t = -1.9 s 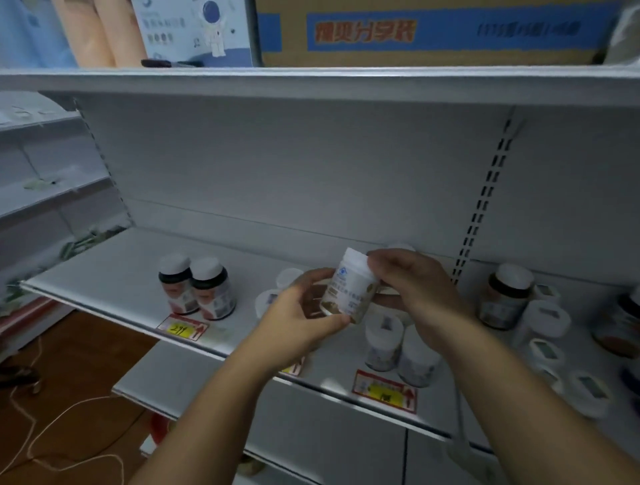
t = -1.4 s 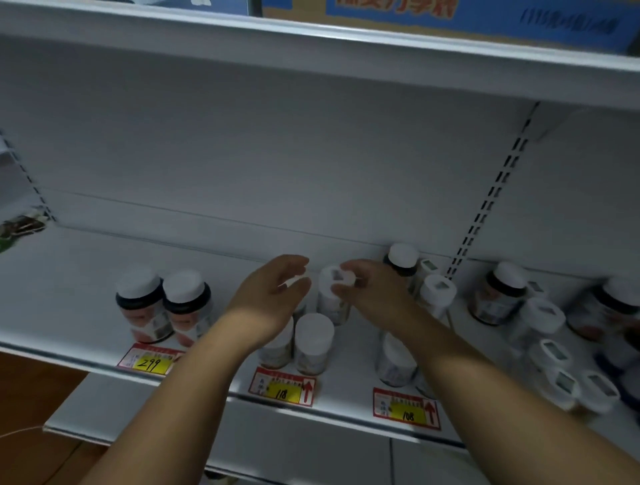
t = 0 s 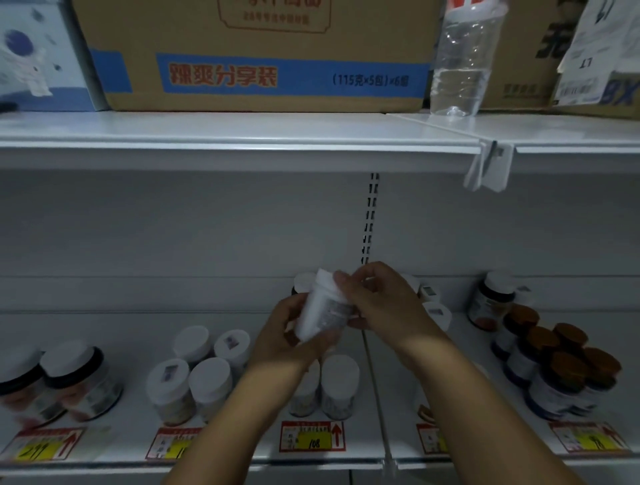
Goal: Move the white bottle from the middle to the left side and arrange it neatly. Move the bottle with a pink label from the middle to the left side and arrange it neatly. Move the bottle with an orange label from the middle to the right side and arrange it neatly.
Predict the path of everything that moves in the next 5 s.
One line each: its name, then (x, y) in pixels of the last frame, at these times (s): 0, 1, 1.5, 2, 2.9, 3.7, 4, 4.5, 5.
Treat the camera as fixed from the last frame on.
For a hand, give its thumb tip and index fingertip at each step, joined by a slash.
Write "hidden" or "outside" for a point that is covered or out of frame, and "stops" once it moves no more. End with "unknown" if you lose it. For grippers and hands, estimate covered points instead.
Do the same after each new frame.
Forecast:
white bottle with purple print: (323, 308) (347, 292) (336, 340) stops
dark bottle with pink label: (303, 285) (303, 285) (303, 285) (304, 297) (214, 310) (40, 310) (33, 328) (50, 330) (69, 332)
left hand: (338, 330)/(320, 295) (291, 282)/(300, 278) (282, 301)/(298, 293) (264, 314)/(277, 305) (241, 349)/(207, 294) outside outside (5, 290)/(44, 255) (240, 293)/(244, 262)
right hand: (334, 273)/(348, 286) (356, 267)/(358, 257) (331, 344)/(334, 329) (296, 288)/(304, 270) (253, 263)/(244, 263) (56, 294)/(81, 264) (48, 330)/(63, 303) (147, 297)/(159, 276) (333, 284)/(338, 274)

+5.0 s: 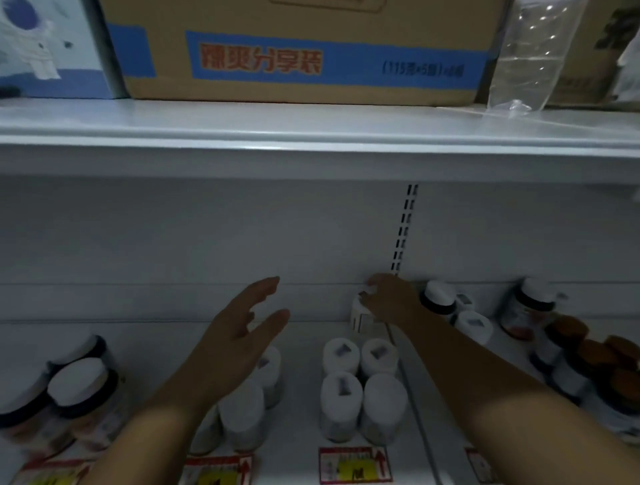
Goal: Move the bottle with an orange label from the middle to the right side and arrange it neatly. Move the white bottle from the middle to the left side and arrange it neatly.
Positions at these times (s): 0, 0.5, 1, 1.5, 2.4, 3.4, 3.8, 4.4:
white bottle with orange label: (363, 313) (357, 287) (357, 350) (444, 403) (543, 354) (517, 366) stops
white bottle with purple print: (473, 328) (473, 328) (473, 328) (473, 328) (473, 328) (465, 331) (519, 303) (508, 358)
left hand: (283, 314)/(281, 275) (288, 315)/(301, 305) (355, 390)/(339, 348) (423, 424)/(421, 387) (477, 333)/(497, 328) (467, 314)/(475, 312) (485, 329)/(498, 317) (555, 405)/(509, 353)
right hand: (362, 292)/(366, 280) (364, 266)/(365, 258) (386, 320)/(375, 313) (473, 372)/(471, 359) (524, 332)/(526, 331) (472, 315)/(478, 300) (538, 279)/(530, 269) (545, 331)/(533, 324)

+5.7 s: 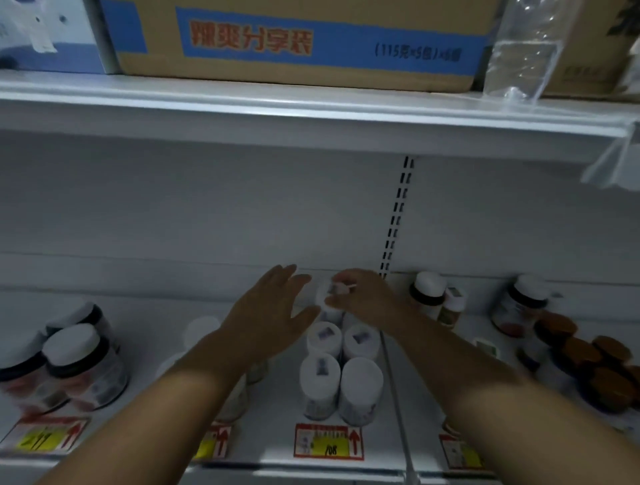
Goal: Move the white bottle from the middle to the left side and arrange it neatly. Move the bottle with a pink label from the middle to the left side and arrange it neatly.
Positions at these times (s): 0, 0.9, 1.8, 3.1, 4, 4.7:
white bottle with purple print: (332, 301) hidden hidden (329, 314) stops
dark bottle with pink label: (427, 294) (421, 300) (278, 336) (124, 326) stops
left hand: (316, 304)/(309, 267) (420, 320)/(410, 279) (279, 391)/(270, 335) (101, 279)/(131, 240) (458, 321)/(453, 280) (460, 294)/(454, 284)
right hand: (324, 297)/(330, 280) (417, 281)/(423, 272) (322, 295)/(302, 280) (140, 329)/(152, 280) (529, 423)/(514, 360) (533, 355)/(536, 325)

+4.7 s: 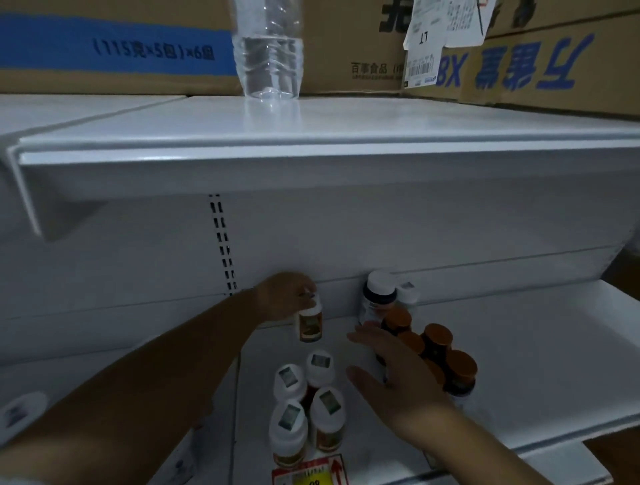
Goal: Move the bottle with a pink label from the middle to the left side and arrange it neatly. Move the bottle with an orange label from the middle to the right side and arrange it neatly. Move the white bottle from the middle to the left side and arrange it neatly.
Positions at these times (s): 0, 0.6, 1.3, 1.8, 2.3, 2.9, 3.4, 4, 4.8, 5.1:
white bottle with orange label: (310, 318) (284, 324) (308, 347) (287, 324) (283, 351) (282, 359) stops
dark bottle with pink label: (378, 298) (378, 298) (378, 298) (378, 298) (378, 298) (378, 298) (320, 359) outside outside outside
left hand: (313, 301)/(313, 290) (283, 303)/(285, 294) (299, 304)/(312, 297) (284, 310)/(287, 289) (286, 356)/(290, 338) (307, 317)/(313, 292) (346, 396)/(300, 344) outside outside outside
right hand: (344, 365)/(344, 333) (327, 351)/(329, 324) (326, 380)/(299, 348) (340, 320)/(339, 305) (341, 322)/(338, 300) (374, 281)/(369, 265) (326, 299)/(325, 301) outside outside outside

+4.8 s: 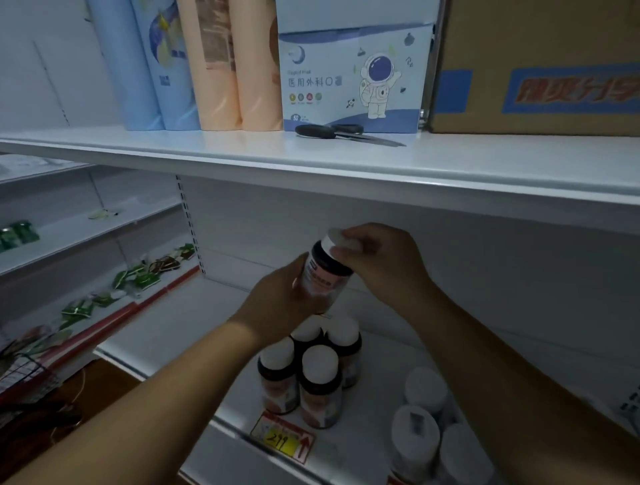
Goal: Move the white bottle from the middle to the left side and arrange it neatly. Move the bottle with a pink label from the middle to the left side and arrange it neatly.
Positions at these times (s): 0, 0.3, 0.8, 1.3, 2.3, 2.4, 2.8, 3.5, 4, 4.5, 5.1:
dark bottle with pink label: (326, 270) (314, 275) (310, 310) hidden hidden hidden hidden hidden (316, 309) stops
left hand: (332, 293)/(330, 263) (299, 271)/(311, 262) (301, 277)/(306, 274) (454, 312)/(457, 271) outside outside outside unknown
right hand: (330, 246)/(334, 233) (312, 258)/(319, 244) (312, 297)/(320, 286) (440, 388)/(457, 341) outside outside outside unknown

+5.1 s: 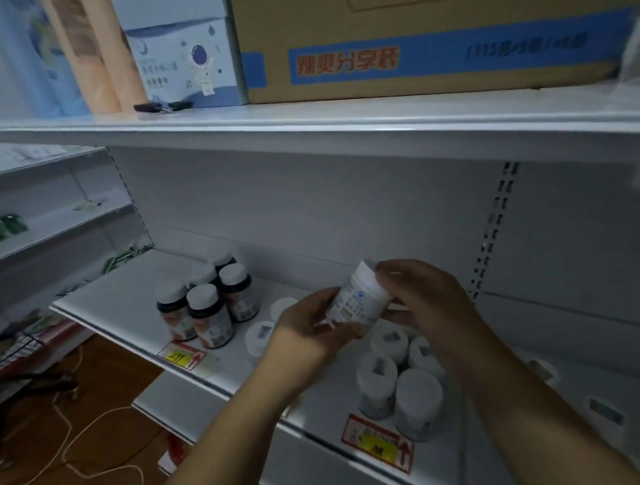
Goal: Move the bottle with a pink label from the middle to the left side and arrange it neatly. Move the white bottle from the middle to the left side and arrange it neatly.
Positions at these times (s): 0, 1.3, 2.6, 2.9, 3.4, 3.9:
white bottle with gold label: (359, 298) (305, 294) stops
left hand: (364, 328)/(362, 299) (198, 220)/(214, 212) (173, 272)/(196, 278) (175, 272)/(194, 277) (161, 254)/(170, 233) (267, 307)/(284, 310)
right hand: (380, 272)/(375, 268) (294, 283)/(308, 269) (220, 273)/(225, 273) (217, 267)/(214, 265) (301, 266)/(296, 254) (323, 322)/(332, 316)

